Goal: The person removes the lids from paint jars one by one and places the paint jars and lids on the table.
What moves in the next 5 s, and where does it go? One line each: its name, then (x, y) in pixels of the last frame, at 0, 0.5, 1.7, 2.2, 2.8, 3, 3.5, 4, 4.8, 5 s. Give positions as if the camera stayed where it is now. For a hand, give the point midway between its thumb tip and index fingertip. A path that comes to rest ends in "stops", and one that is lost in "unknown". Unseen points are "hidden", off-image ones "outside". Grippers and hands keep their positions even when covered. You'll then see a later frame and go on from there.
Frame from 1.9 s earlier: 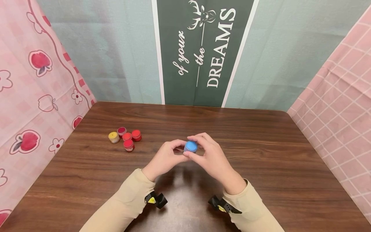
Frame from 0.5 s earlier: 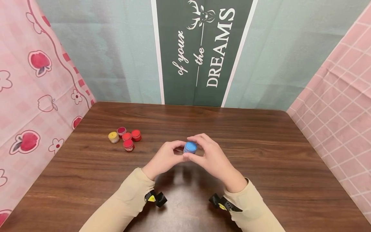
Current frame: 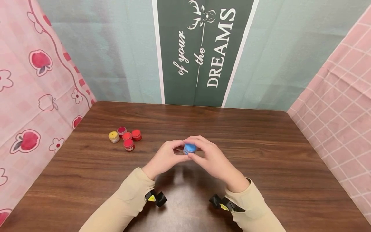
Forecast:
small blue paint jar: (188, 151) (187, 149) (171, 149) stops
blue paint jar lid: (190, 148) (194, 143) (231, 149) (234, 149) (235, 147) (235, 147) stops
small red paint jar: (129, 145) (129, 145) (129, 145) (129, 145) (129, 145) (130, 145) (134, 144) (173, 145) (191, 152) (190, 152)
left hand: (196, 153) (194, 152) (176, 151) (166, 140) (129, 144) (132, 149) (138, 147) (179, 147) (197, 156) (196, 155)
right hand: (189, 150) (194, 145) (235, 150) (239, 150) (240, 148) (240, 147) (229, 138) (199, 143) (191, 153) (189, 152)

